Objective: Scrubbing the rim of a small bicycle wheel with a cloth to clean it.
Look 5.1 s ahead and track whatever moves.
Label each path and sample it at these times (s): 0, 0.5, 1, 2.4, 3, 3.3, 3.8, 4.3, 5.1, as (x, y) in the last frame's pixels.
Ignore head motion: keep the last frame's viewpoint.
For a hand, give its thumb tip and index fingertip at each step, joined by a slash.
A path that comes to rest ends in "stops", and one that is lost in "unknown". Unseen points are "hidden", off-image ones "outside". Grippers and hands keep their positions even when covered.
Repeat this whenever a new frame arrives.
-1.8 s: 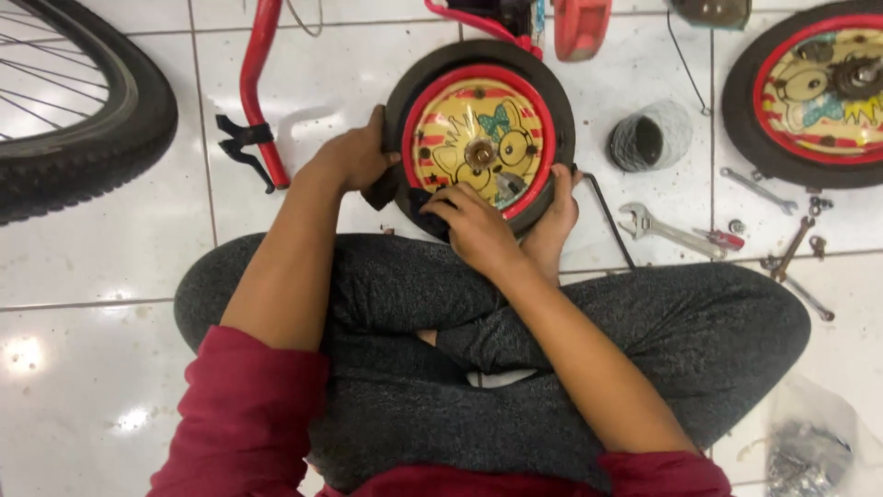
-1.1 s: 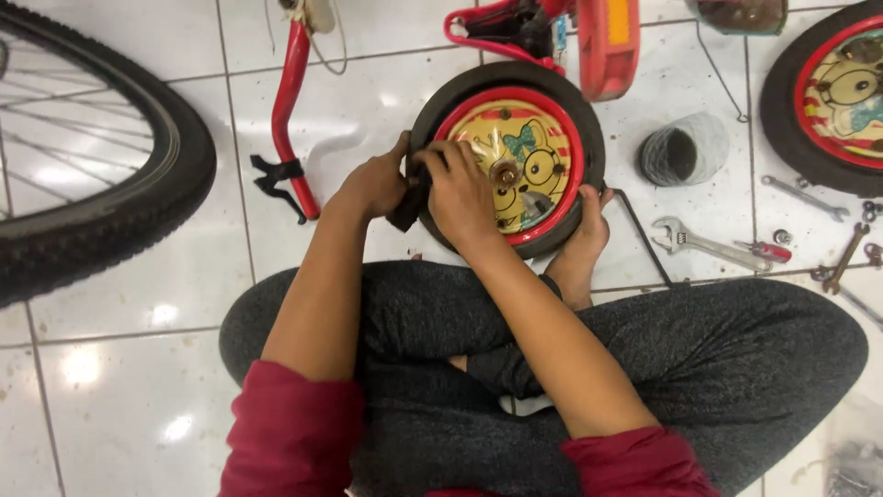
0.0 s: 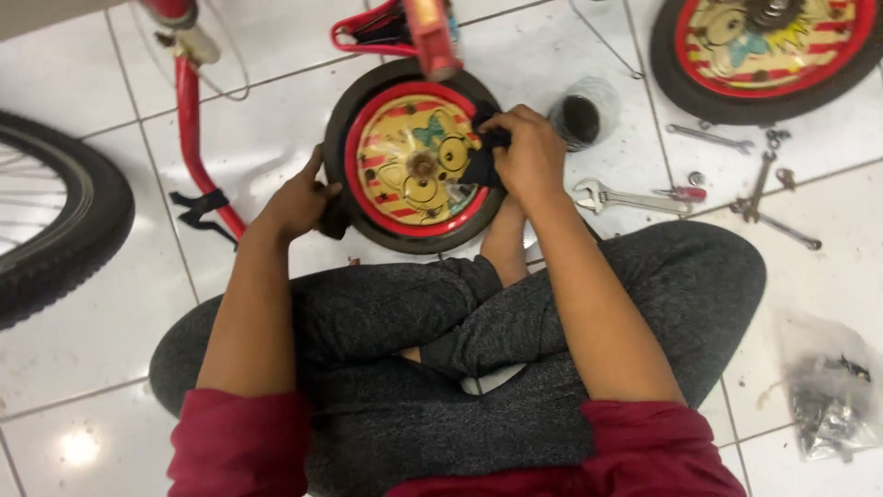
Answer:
dark cleaning cloth: (484, 152) (480, 143) (467, 121) (493, 122) (478, 120) (481, 174) (421, 234) (361, 222) (445, 222)
left hand: (340, 184)/(320, 152) (339, 195)/(321, 168) (350, 198)/(323, 167) (351, 186)/(322, 163) (352, 189)/(320, 164) (352, 190)/(321, 167) (351, 190)/(318, 169) (352, 192)/(322, 168) (353, 194)/(326, 172)
right hand: (497, 149)/(486, 134) (488, 175)/(469, 128) (459, 133)/(476, 91) (482, 122)/(495, 120) (486, 139)/(476, 132) (495, 188)/(490, 183) (433, 255)/(428, 242) (359, 232)/(350, 218) (452, 235)/(451, 233)

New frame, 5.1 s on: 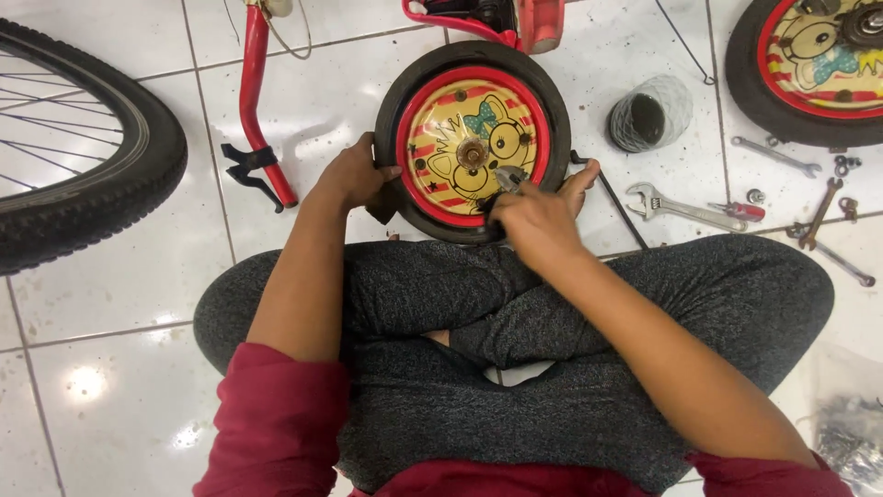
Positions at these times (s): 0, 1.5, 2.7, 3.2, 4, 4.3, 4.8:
dark cleaning cloth: (493, 210) (409, 140) (434, 175) (449, 222) (478, 201) (474, 197) (504, 192)
left hand: (400, 169)/(374, 144) (394, 164)/(374, 134) (380, 163)/(374, 133) (391, 166)/(374, 134) (387, 170)/(372, 143) stops
right hand: (498, 224)/(496, 222) (408, 161)/(396, 144) (417, 190)/(397, 173) (456, 227)/(444, 222) (460, 227)/(448, 228) (480, 223)/(463, 226) (512, 214)/(489, 220)

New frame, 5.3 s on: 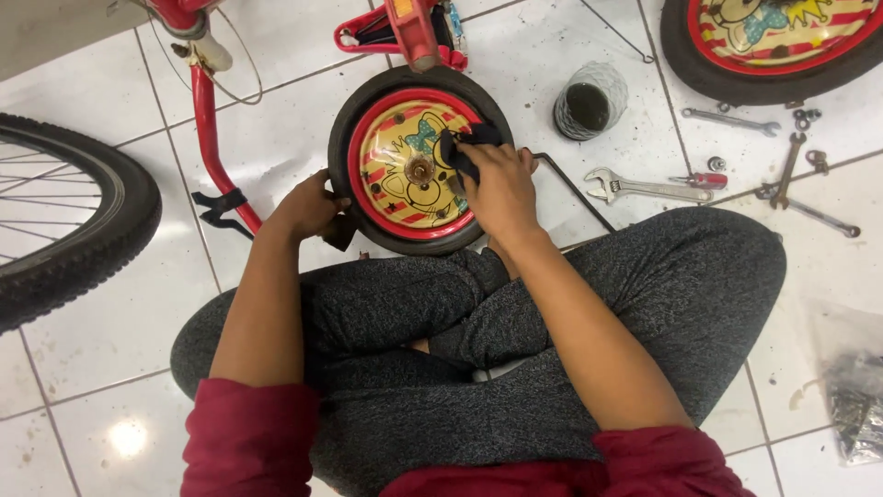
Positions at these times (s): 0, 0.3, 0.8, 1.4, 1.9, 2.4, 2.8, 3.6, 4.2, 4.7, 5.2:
dark cleaning cloth: (468, 149) (457, 176) (450, 185) (411, 188) (379, 163) (393, 114) (443, 150) (422, 133) (445, 126) (407, 234) (382, 212)
right hand: (465, 177)/(459, 147) (461, 193)/(446, 176) (438, 232)/(423, 219) (416, 225)/(388, 212) (370, 198)/(344, 188) (413, 115)/(391, 102) (462, 161)/(454, 145) (432, 155)/(417, 125) (449, 159)/(446, 130) (429, 238)/(417, 221) (405, 230)/(387, 214)

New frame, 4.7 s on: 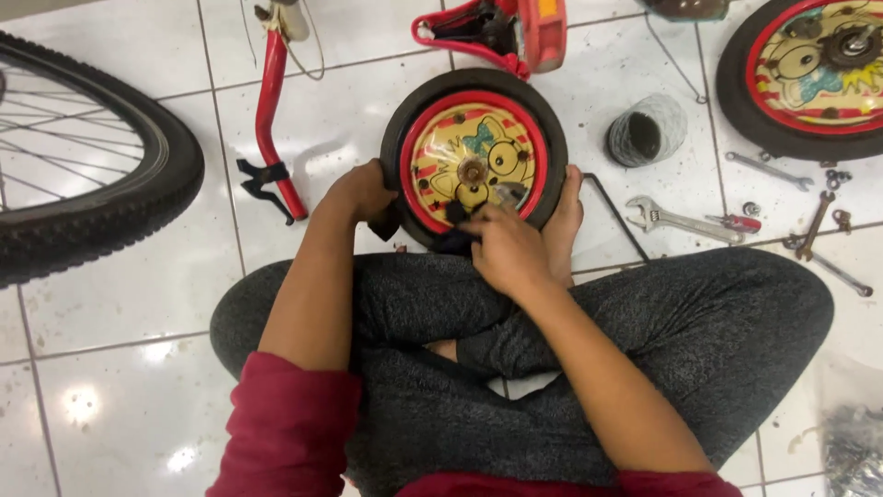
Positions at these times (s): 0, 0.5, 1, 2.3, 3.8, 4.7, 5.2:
dark cleaning cloth: (454, 233) (430, 209) (438, 135) (504, 147) (469, 210) (488, 184) (488, 182)
right hand: (476, 240)/(465, 222) (450, 229)/(435, 211) (451, 147)/(447, 131) (520, 171)/(510, 147) (483, 233)/(461, 207) (503, 214)/(488, 170) (502, 214)/(487, 185)

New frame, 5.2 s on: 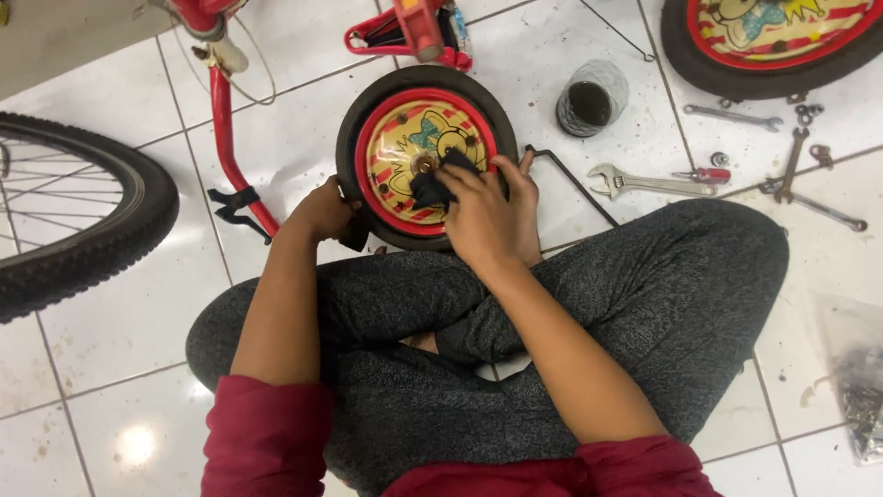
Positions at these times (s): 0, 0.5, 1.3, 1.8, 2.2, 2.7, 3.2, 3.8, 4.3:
dark cleaning cloth: (440, 179) (422, 211) (450, 185) (446, 180) (441, 192) (445, 155) (447, 180) (444, 168) (449, 173)
left hand: (362, 205)/(341, 185) (363, 201)/(340, 192) (367, 183)/(350, 180) (361, 182)/(340, 183) stops
right hand: (458, 209)/(441, 182) (452, 227)/(428, 210) (458, 184)/(464, 163) (450, 180)/(465, 169) (446, 196)/(466, 184) (453, 187)/(449, 180) (449, 212)/(446, 200) (450, 201)/(461, 174) (460, 170)/(460, 150)

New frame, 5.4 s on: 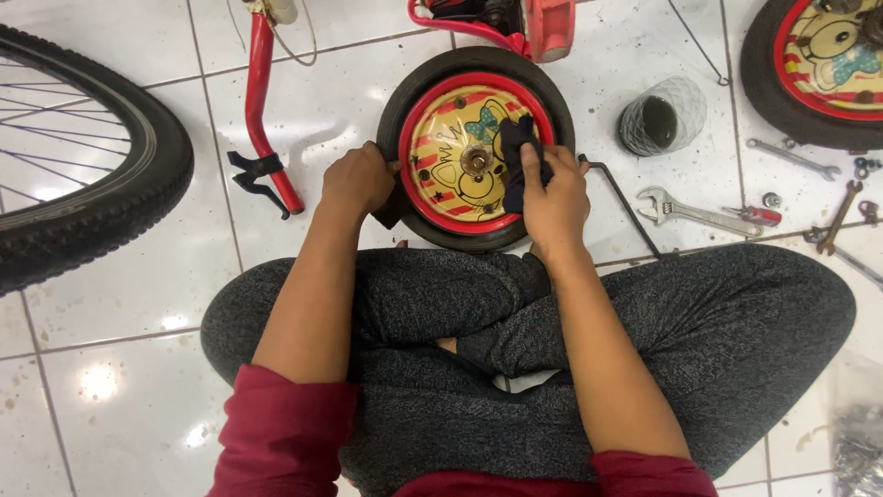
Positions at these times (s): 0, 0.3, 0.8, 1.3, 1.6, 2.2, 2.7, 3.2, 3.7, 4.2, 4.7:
dark cleaning cloth: (520, 156) (485, 140) (515, 133) (484, 131) (480, 135) (484, 137) (500, 146) (509, 141) (507, 157) (487, 165) (496, 163)
right hand: (522, 147)/(522, 161) (472, 164)/(490, 165) (508, 155)/(517, 150) (455, 178)/(464, 168) (469, 176)/(460, 152) (474, 169)/(470, 152) (512, 148)/(512, 132) (495, 196)/(519, 140) (488, 206)/(501, 145) (467, 201)/(468, 167) (477, 201)/(484, 150)

